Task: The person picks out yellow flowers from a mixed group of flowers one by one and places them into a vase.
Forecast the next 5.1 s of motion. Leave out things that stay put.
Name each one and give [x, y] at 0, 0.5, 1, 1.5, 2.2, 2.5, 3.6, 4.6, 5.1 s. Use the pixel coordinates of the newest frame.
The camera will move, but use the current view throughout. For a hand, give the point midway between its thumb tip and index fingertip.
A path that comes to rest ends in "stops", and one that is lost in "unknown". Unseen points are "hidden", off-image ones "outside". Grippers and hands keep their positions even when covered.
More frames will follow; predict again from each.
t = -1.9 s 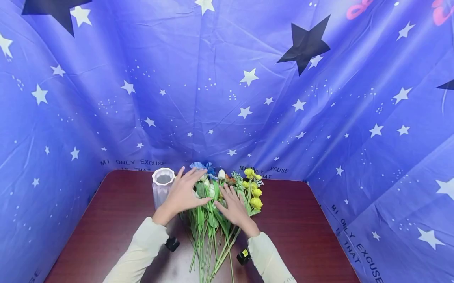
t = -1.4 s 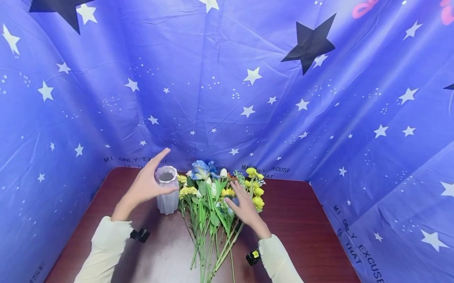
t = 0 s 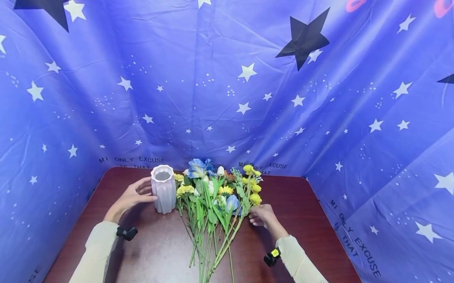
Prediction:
yellow poppy flower stem: [247, 202] [247, 202] [247, 202] [244, 203] [244, 203] [243, 201] [244, 194] [247, 188] [247, 187]
right hand: [256, 212] [251, 220] [248, 222] [246, 223] [244, 221] [247, 219] [247, 209] [249, 206] [250, 204]

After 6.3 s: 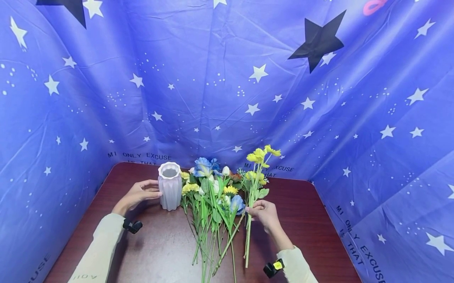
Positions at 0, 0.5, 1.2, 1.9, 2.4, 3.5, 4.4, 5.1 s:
yellow poppy flower stem: [253, 192] [254, 191] [258, 198] [268, 199] [271, 195] [264, 177] [254, 175] [239, 175]
right hand: [255, 210] [256, 210] [261, 214] [269, 212] [272, 207] [264, 192] [252, 192] [241, 197]

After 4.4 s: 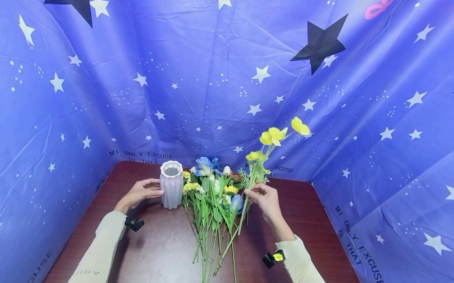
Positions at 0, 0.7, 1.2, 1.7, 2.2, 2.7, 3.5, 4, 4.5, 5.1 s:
yellow poppy flower stem: [255, 175] [240, 175] [235, 175] [233, 171] [236, 157] [235, 146] [227, 150] [224, 157] [223, 157] [228, 154]
right hand: [253, 191] [242, 196] [238, 200] [235, 192] [235, 176] [231, 163] [231, 167] [229, 172] [227, 176] [228, 172]

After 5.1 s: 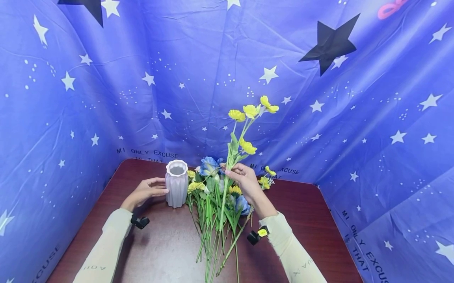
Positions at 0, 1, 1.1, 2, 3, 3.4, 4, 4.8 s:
yellow poppy flower stem: [233, 154] [231, 150] [231, 150] [224, 150] [214, 131] [212, 121] [208, 108] [197, 110]
right hand: [233, 173] [231, 169] [232, 169] [226, 169] [216, 148] [214, 139] [209, 125] [196, 126]

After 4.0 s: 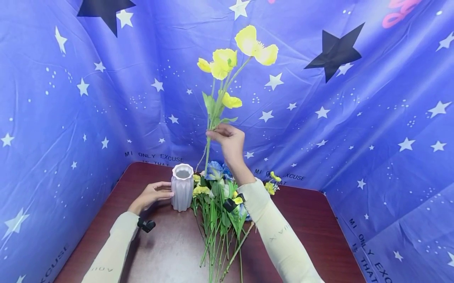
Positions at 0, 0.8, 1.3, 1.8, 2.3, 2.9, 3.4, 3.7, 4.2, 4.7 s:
yellow poppy flower stem: [214, 112] [204, 115] [202, 120] [197, 124] [194, 128] [187, 135] [184, 142] [182, 147] [179, 154] [178, 155]
right hand: [215, 130] [203, 130] [202, 136] [197, 139] [192, 141] [187, 148] [184, 156] [183, 162] [183, 170] [182, 170]

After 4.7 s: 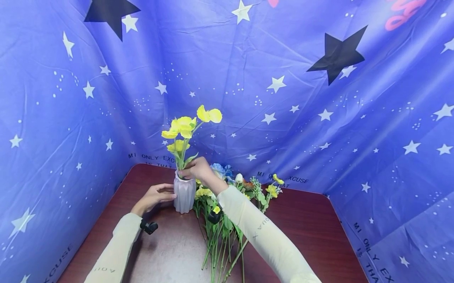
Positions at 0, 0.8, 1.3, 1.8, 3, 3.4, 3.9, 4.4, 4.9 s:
right hand: [184, 172] [185, 174] [184, 171] [184, 172] [197, 162] [213, 154] [242, 150] [271, 158] [276, 174]

